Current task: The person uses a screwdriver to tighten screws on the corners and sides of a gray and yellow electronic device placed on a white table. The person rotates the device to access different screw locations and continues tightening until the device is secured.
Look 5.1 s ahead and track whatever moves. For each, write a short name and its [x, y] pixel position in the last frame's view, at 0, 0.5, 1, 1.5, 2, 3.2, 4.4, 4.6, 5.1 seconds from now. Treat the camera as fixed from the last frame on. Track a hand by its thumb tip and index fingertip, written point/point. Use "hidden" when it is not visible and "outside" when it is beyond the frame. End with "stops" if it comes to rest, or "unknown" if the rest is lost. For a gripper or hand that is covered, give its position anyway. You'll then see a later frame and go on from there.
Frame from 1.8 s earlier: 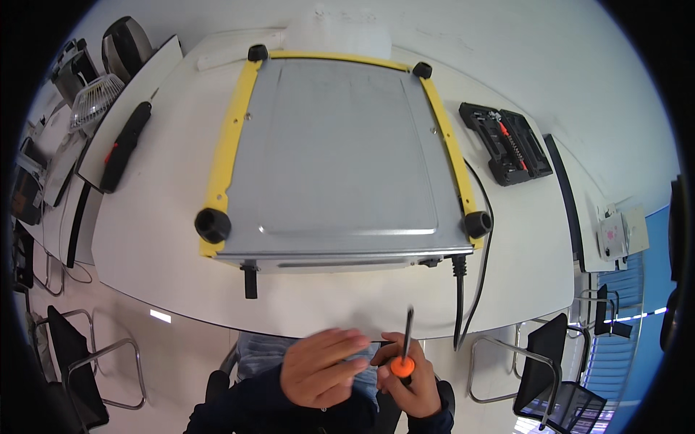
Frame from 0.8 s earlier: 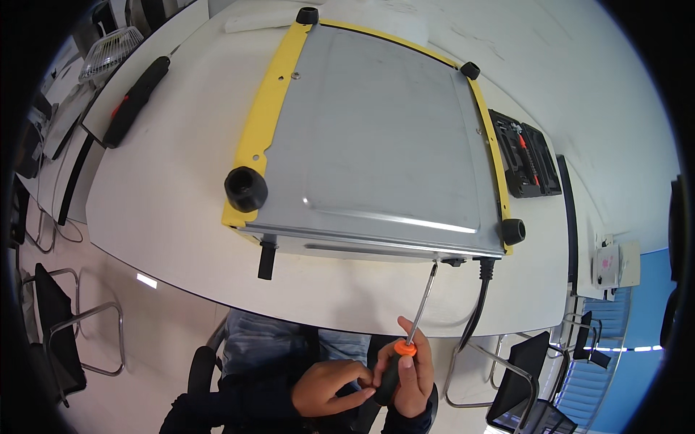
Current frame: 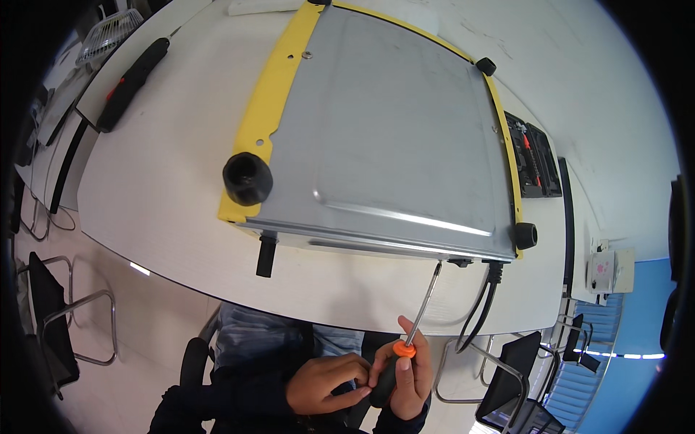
left hand: [369, 391]/[365, 384] [368, 393]/[365, 385] [369, 393]/[366, 386] [369, 392]/[366, 385] [369, 391]/[366, 384] [380, 418]/[380, 415] [386, 407]/[376, 393] [390, 404]/[383, 402] [387, 403]/[381, 395]

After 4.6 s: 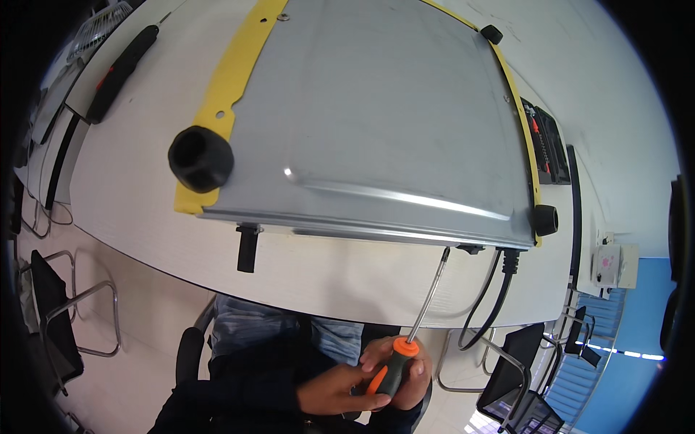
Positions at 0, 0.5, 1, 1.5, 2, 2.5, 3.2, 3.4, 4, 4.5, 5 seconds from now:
gray and yellow metal appliance: [384, 98] [384, 98] [384, 98] [384, 98] [384, 98] [384, 98] [384, 98] [384, 98] [384, 98] [381, 100] [371, 87]
orange and black screwdriver: [406, 346] [404, 345] [401, 346] [410, 343] [411, 341] [407, 335] [424, 338] [428, 335] [425, 340] [422, 333] [397, 343]
left hand: [388, 401]/[381, 397] [384, 399]/[378, 389] [382, 397]/[379, 397] [386, 408]/[368, 394] [392, 410]/[363, 398] [388, 401]/[378, 383] [383, 407]/[383, 390] [419, 381]/[430, 356] [463, 261]/[476, 215] [463, 259]/[473, 213] [419, 245]/[445, 199]
right hand: [414, 363]/[387, 342] [414, 359]/[379, 342] [418, 359]/[377, 343] [422, 363]/[379, 348] [420, 361]/[383, 343] [399, 353]/[394, 340] [410, 360]/[405, 342] [411, 353]/[420, 334] [423, 366]/[423, 324] [410, 351]/[441, 321] [392, 367]/[404, 324]

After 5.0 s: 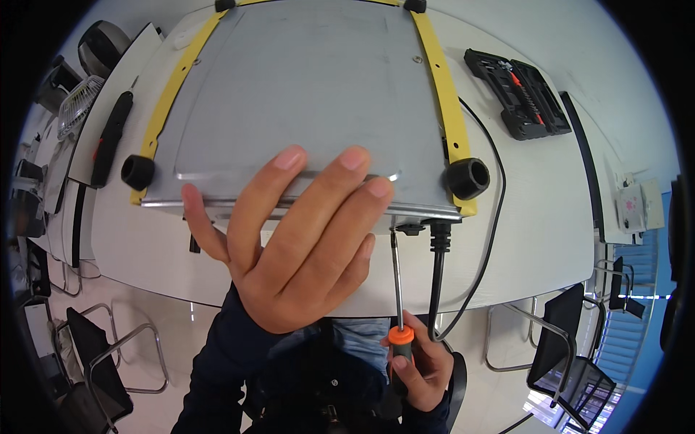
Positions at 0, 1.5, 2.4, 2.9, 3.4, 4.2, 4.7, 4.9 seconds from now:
orange and black screwdriver: [401, 334] [385, 341] [378, 331] [382, 336] [390, 330] [398, 333] [399, 326] [398, 335]
right hand: [396, 358]/[408, 314] [385, 356]/[387, 314] [378, 347]/[386, 304] [380, 351]/[365, 317] [381, 347]/[365, 336] [401, 346]/[369, 338] [386, 338]/[384, 323] [405, 345]/[363, 341]

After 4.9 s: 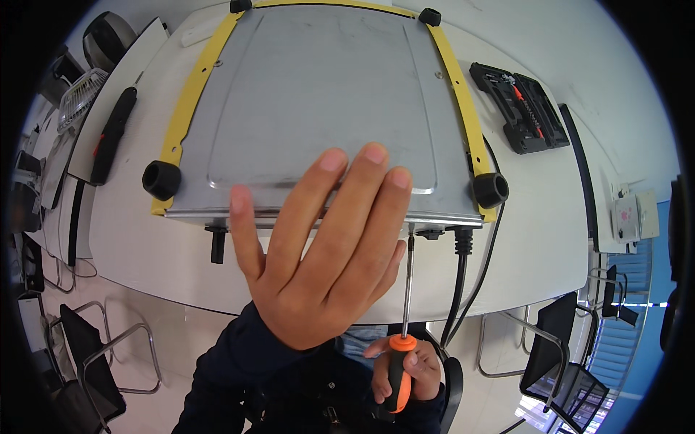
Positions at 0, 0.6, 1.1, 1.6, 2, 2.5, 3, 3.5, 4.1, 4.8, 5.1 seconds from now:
orange and black screwdriver: [403, 342] [401, 329] [404, 334] [409, 340] [401, 338] [403, 329] [409, 319] [405, 320] stops
left hand: [389, 238]/[385, 177] [394, 238]/[384, 177] [395, 241]/[385, 177] [394, 241]/[384, 177] [387, 253]/[387, 191] [387, 248]/[388, 186] [389, 249]/[387, 185] [379, 279]/[380, 212] [368, 372]/[370, 356] [384, 395]/[376, 390] [389, 394]/[379, 388]
right hand: [411, 351]/[368, 347] [386, 341]/[392, 324] [406, 343]/[377, 336] [429, 338]/[384, 365] [421, 338]/[364, 352] [410, 333]/[374, 334] [394, 327]/[412, 310] [399, 331]/[385, 317] [413, 332]/[376, 324] stops

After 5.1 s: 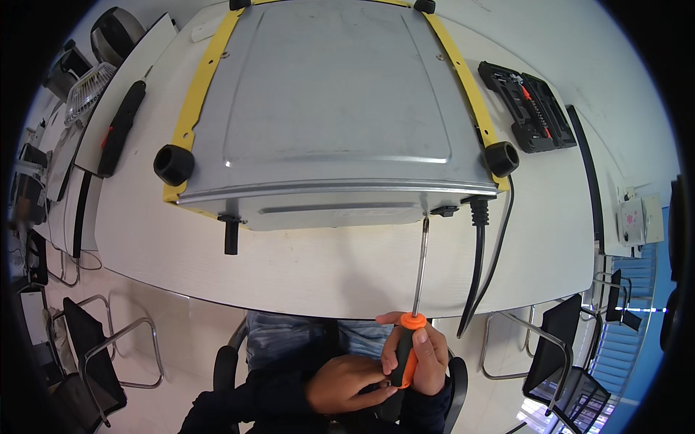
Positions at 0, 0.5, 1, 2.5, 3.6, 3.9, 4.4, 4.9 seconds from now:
left hand: [394, 391]/[385, 385] [394, 391]/[385, 383] [395, 392]/[388, 381] [397, 395]/[389, 384] [395, 384]/[395, 353] [386, 377]/[400, 357] [395, 375]/[386, 341] [381, 371]/[397, 360]
right hand: [422, 327]/[385, 317] [423, 328]/[385, 317] [421, 329]/[385, 318] [430, 325]/[382, 325] [405, 346]/[412, 310] [417, 339]/[403, 307] [395, 340]/[393, 304] [411, 338]/[381, 308]

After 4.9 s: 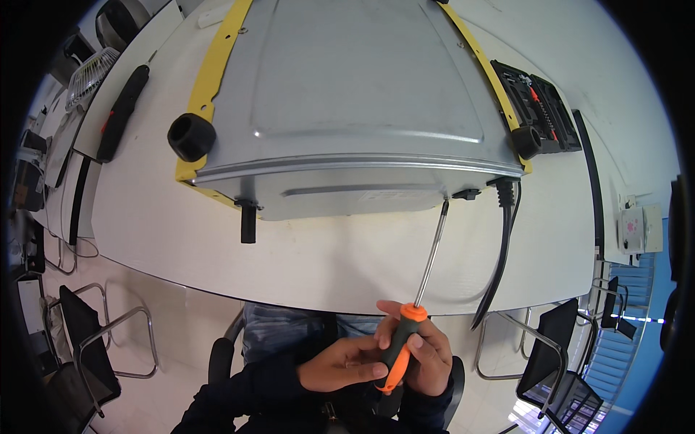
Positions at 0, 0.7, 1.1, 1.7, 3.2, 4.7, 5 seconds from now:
orange and black screwdriver: [414, 311] [415, 310] [413, 309] [415, 315] [353, 336] [325, 330] [302, 326]
left hand: [383, 369]/[399, 357] [390, 373]/[398, 349] [383, 374]/[394, 360] [380, 359]/[384, 367] [349, 375]/[358, 343] [312, 341]/[339, 336] [292, 338]/[320, 329]
right hand: [415, 335]/[385, 304] [409, 337]/[391, 300] [416, 333]/[382, 301] [404, 331]/[378, 301] [344, 355]/[348, 315] [328, 349]/[325, 315] [307, 352]/[306, 312]

